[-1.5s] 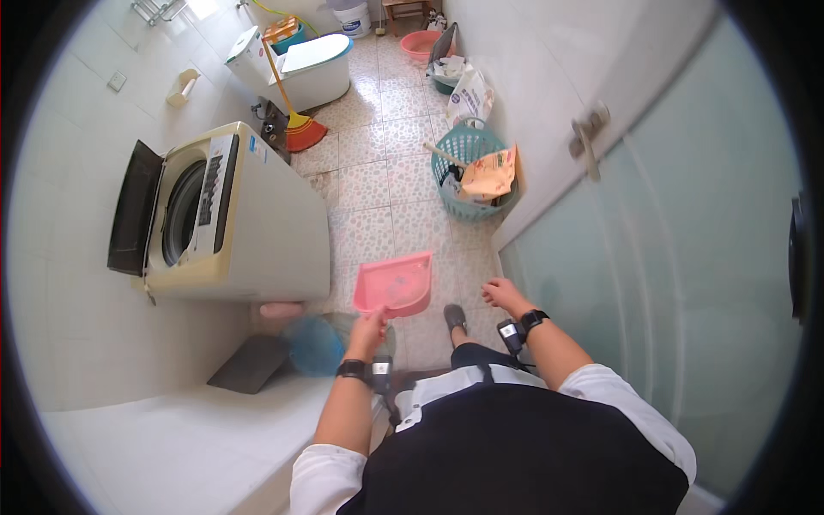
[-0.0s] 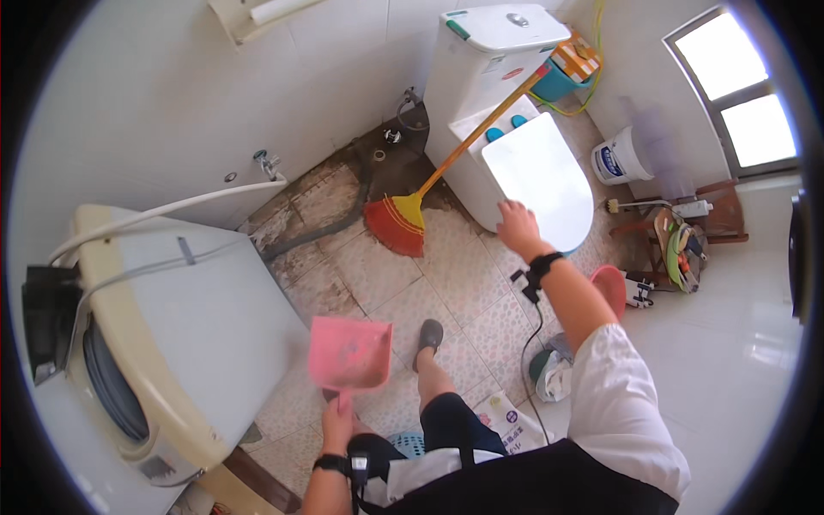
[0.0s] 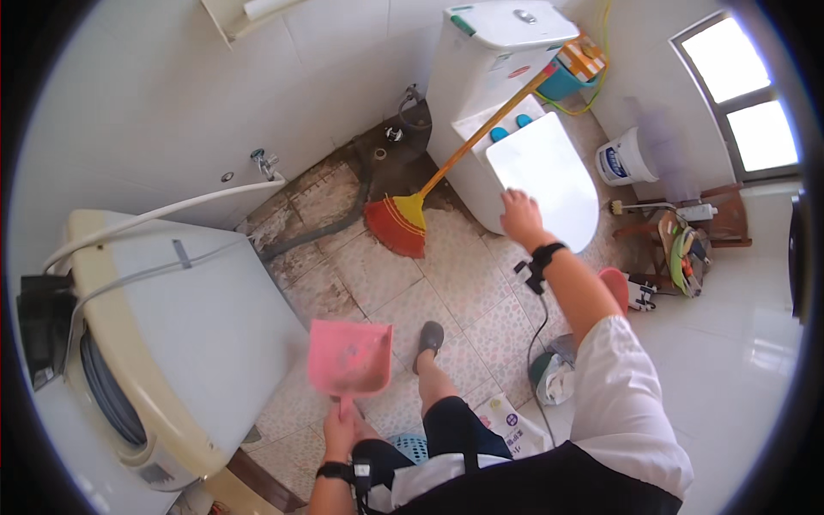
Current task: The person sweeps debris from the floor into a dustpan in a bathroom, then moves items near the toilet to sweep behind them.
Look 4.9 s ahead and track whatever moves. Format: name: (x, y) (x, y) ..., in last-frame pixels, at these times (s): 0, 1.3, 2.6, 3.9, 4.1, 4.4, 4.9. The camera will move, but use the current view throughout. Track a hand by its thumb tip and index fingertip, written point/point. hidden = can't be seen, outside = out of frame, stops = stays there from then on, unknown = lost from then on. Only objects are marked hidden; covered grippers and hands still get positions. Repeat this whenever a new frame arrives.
pink plastic dustpan: (349, 360) (365, 372) (364, 329) (357, 302) (363, 302) (362, 300) (368, 300)
red and yellow broom: (436, 178) (401, 275) (445, 254) (483, 293) (479, 286) (485, 277) (451, 250)
left hand: (346, 409)/(347, 409) (378, 419)/(383, 424) (366, 384)/(369, 385) (346, 342)/(348, 346) (351, 344)/(353, 345) (353, 341)/(354, 344) (358, 340)/(360, 343)
right hand: (503, 220)/(501, 198) (498, 264)/(501, 256) (517, 302)/(517, 291) (518, 382)/(523, 370) (512, 369)/(517, 358) (513, 361)/(514, 354) (490, 330)/(491, 327)

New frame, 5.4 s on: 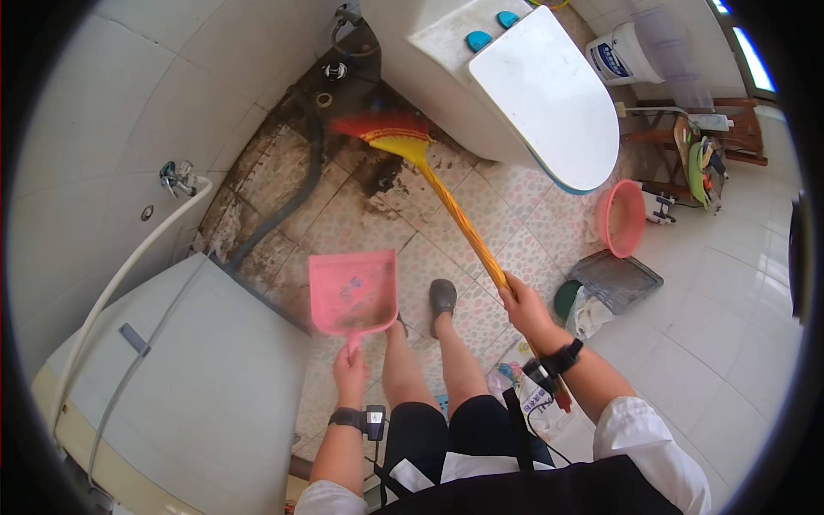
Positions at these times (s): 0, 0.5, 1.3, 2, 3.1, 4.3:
pink plastic dustpan: (353, 295) (354, 295) (368, 259) (369, 240) (357, 243) (358, 250)
red and yellow broom: (438, 188) (395, 188) (445, 189) (429, 247) (450, 249) (444, 271)
left hand: (358, 348)/(360, 348) (359, 348)/(361, 348) (365, 295)/(362, 298) (371, 269)/(369, 276) (361, 274)/(359, 278) (352, 279)/(347, 285)
right hand: (500, 292)/(502, 277) (483, 293)/(483, 274) (520, 298)/(520, 268) (518, 343)/(518, 317) (554, 356)/(546, 324) (528, 378)/(526, 348)

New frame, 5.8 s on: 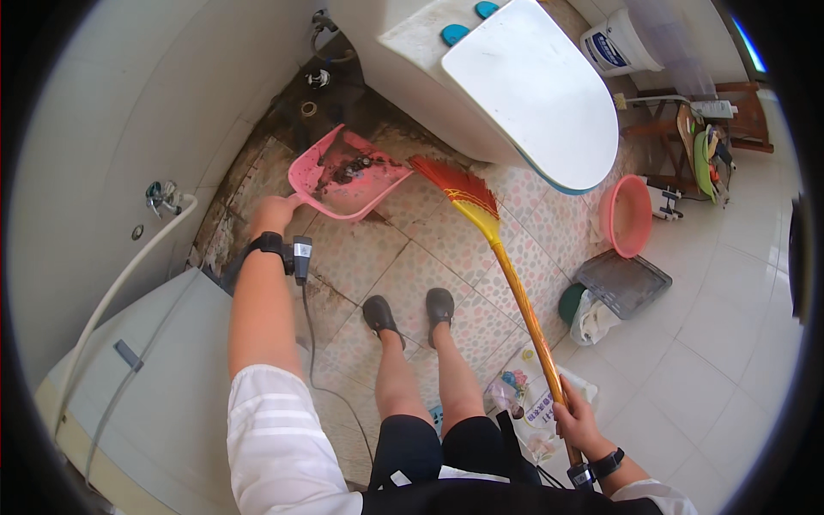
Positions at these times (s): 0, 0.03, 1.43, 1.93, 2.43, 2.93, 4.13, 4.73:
pink plastic dustpan: (345, 175) (344, 174) (353, 207) (364, 213) (361, 220) (377, 218) (572, 344) (595, 338)
red and yellow broom: (503, 261) (504, 261) (515, 266) (474, 213) (431, 264) (511, 279) (548, 397) (562, 389)
left hand: (302, 197)/(287, 206) (300, 194)/(284, 203) (310, 227)/(297, 229) (334, 238)/(321, 242) (338, 240)/(331, 243) (336, 255)/(328, 253) (563, 331)/(554, 318) (600, 319)/(586, 313)
right hand: (554, 409)/(560, 378) (554, 409)/(560, 378) (540, 402)/(550, 374) (529, 363)/(532, 335) (546, 431)/(540, 398) (557, 439)/(561, 407) (517, 480)/(527, 456) (527, 473)/(533, 451)

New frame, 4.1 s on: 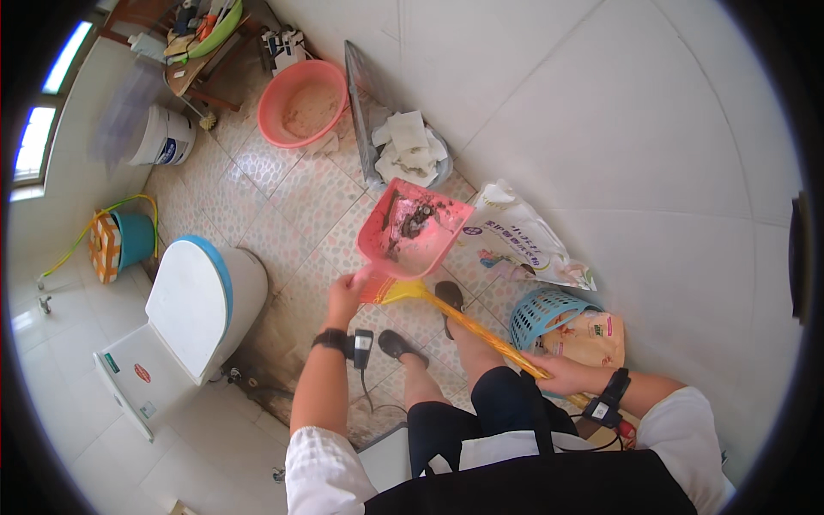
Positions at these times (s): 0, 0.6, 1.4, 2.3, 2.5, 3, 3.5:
pink plastic dustpan: (411, 232) (418, 182) (419, 184) (418, 177) (420, 168) stops
red and yellow broom: (444, 306) (451, 274) (443, 267) (450, 270) (451, 269) (454, 265) (452, 262)
left hand: (365, 278)/(358, 278) (368, 206)/(366, 220) (369, 215)/(377, 229) (383, 207)/(388, 224) (381, 202)/(386, 218) (387, 200)/(394, 219) (387, 195)/(397, 207)
right hand: (538, 384)/(522, 351) (533, 373)/(523, 338) (523, 373)/(515, 336) (531, 372)/(524, 338) (537, 371)/(529, 337) stops

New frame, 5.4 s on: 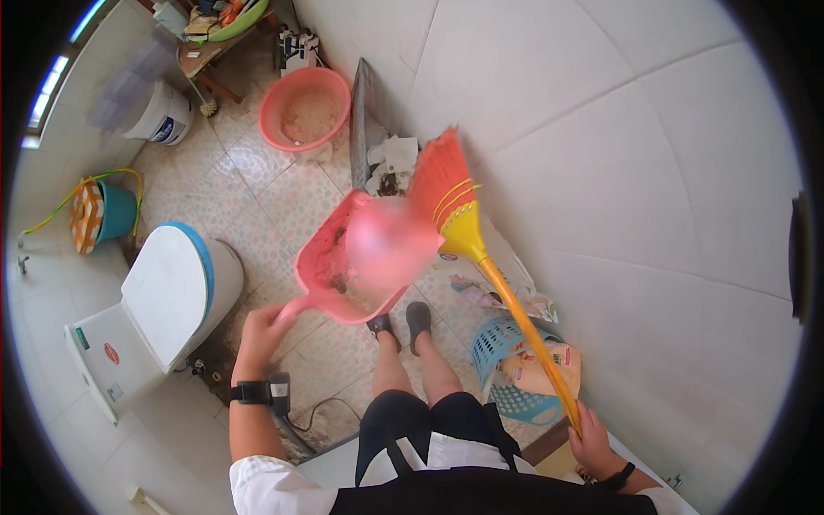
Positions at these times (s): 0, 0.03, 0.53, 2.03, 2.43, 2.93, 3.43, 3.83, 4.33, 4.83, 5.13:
pink plastic dustpan: (364, 259) (367, 257) (392, 240) (400, 242) (389, 239) (389, 235) (373, 233) (369, 233) (366, 233) (394, 243) (398, 244)
red and yellow broom: (494, 277) (499, 269) (479, 255) (477, 247) (489, 227) (490, 221) (493, 229) (496, 232) (488, 223) (479, 232) (470, 221)
left hand: (295, 317)/(293, 314) (298, 314)/(295, 310) (354, 252)/(337, 257) (382, 272)/(372, 276) (375, 273)/(363, 279) (373, 269)/(364, 277) (368, 268)/(359, 275) (364, 271)/(355, 276) (361, 271)/(354, 278) (380, 278)/(371, 283) (385, 277)/(377, 286)
right hand: (571, 434)/(580, 405) (572, 431)/(582, 403) (585, 441)/(595, 412) (571, 405)/(575, 376) (577, 401)/(584, 371) (595, 386)/(599, 355) (601, 383)/(604, 353) (606, 394)/(609, 363) (596, 384)/(600, 353) (587, 395)/(590, 364) (580, 381)/(582, 349)

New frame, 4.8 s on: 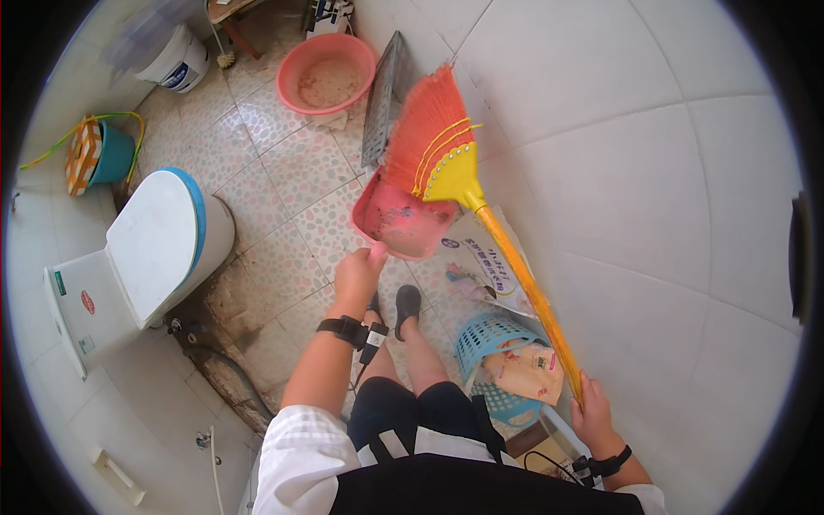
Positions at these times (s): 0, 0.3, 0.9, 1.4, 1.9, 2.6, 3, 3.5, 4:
pink plastic dustpan: (403, 220) (407, 222) (385, 226) (388, 224) (367, 246) (278, 327) (277, 363) (279, 409) (277, 406)
red and yellow broom: (491, 223) (484, 211) (496, 208) (499, 211) (512, 201) (476, 211) (385, 249) (317, 300) (282, 343)
left hand: (384, 253)/(373, 258) (389, 254)/(378, 262) (374, 264)/(365, 273) (376, 269)/(366, 271) (359, 277)/(347, 283) (282, 348)/(285, 357) (285, 389)/(297, 398) (303, 434)/(315, 436) (297, 427)/(307, 430)
right hand: (576, 400)/(584, 369) (571, 385)/(578, 353) (568, 388)/(578, 356) (568, 386)/(577, 356) (567, 392)/(580, 363) (570, 395)/(578, 368) (534, 362)/(527, 334) (451, 358)/(436, 331) (391, 380)/(377, 359)

